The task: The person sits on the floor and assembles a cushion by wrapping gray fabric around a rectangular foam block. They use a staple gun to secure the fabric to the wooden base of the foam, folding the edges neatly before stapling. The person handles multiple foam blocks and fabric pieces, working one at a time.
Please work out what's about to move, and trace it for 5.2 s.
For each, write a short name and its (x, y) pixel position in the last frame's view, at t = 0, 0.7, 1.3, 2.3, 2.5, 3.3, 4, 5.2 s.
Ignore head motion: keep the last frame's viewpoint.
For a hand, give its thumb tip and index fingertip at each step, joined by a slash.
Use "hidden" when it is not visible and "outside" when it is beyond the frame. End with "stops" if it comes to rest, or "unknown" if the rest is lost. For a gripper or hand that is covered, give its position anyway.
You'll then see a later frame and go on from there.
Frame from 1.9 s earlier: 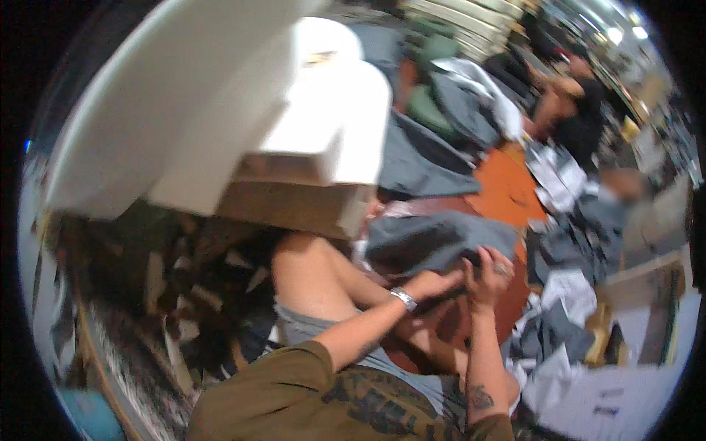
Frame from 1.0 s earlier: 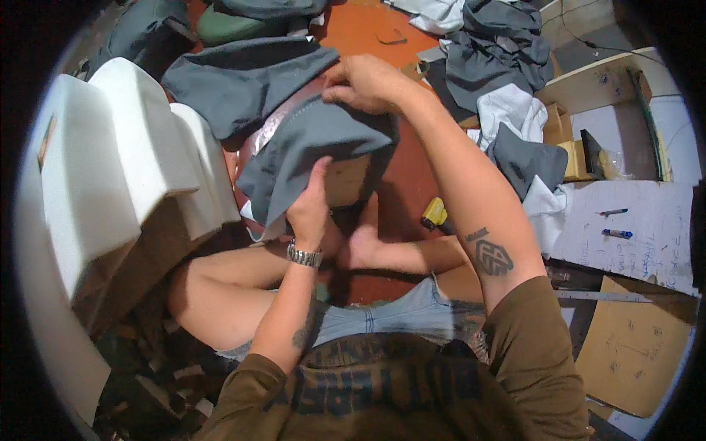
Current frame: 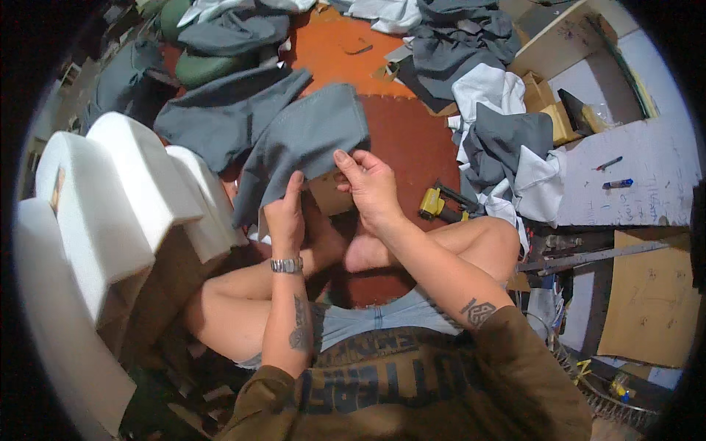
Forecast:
gray fabric cover: (303, 138) (312, 123) (319, 109) (304, 112) (306, 125) (291, 135) (302, 136) (295, 136)
foam block with wooden base: (329, 190) (352, 187) (339, 173) (342, 175) (333, 170) (328, 173) (337, 176) (331, 174)
yellow and black staple gun: (441, 203) (441, 203) (441, 203) (441, 203) (441, 203) (441, 203) (441, 203) (405, 193)
left hand: (295, 173)/(296, 175) (349, 152)/(338, 128) (323, 143)/(328, 125) (329, 152)/(335, 135) (322, 177)/(318, 166) (307, 142)/(304, 150) (319, 152)/(314, 153) (309, 141)/(307, 156)
right hand: (337, 154)/(335, 161) (363, 101)/(363, 94) (323, 89)/(322, 87) (334, 125)/(331, 110) (337, 127)/(333, 112) (344, 125)/(340, 111) (361, 137)/(358, 120) (415, 208)/(403, 178)

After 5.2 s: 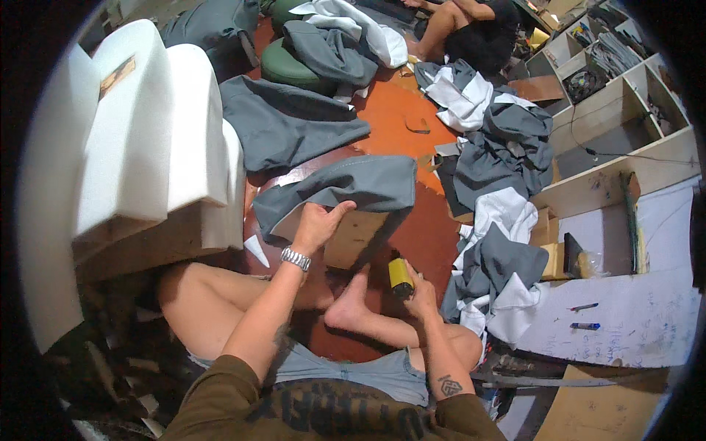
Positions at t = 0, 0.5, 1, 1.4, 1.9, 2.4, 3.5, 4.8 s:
gray fabric cover: (342, 185) (344, 186) (340, 184) (337, 203) (358, 195) (352, 178) (365, 176) (381, 170)
foam block with wooden base: (355, 234) (349, 235) (350, 235) (342, 252) (357, 242) (352, 232) stops
yellow and black staple gun: (400, 276) (375, 264) (379, 279) (449, 283) (449, 283) (449, 283) (449, 283) (418, 280)
left hand: (353, 197)/(341, 207) (355, 204)/(335, 220) (349, 205)/(327, 228) (325, 240)/(311, 257) (372, 152)/(356, 149) (377, 150)/(362, 153) (369, 188)/(380, 178) (377, 200)/(392, 177)
right hand: (403, 291)/(404, 262) (386, 270)/(383, 242) (386, 282)/(382, 258) (410, 244)/(421, 228) (374, 225)/(392, 207) (387, 189)/(382, 180) (369, 149)/(370, 146) (406, 293)/(427, 269)

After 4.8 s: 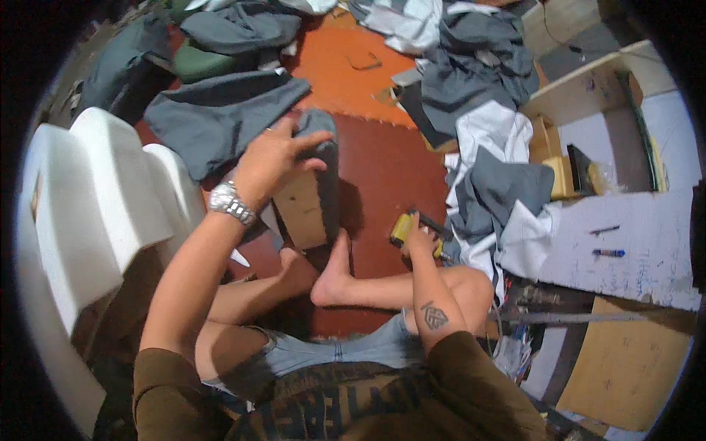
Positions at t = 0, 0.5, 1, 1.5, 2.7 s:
gray fabric cover: (312, 130) (263, 163) (266, 159) (261, 164) (267, 169)
yellow and black staple gun: (410, 229) (387, 202) (353, 214) (341, 204) (413, 229)
left hand: (320, 166)/(328, 134) (324, 169)/(334, 133) (323, 170)/(333, 134) (308, 160)/(333, 136) (276, 204)/(306, 153)
right hand: (403, 244)/(420, 213) (379, 215)/(390, 199) (340, 223)/(345, 210) (328, 214)/(333, 204) (417, 243)/(424, 218)

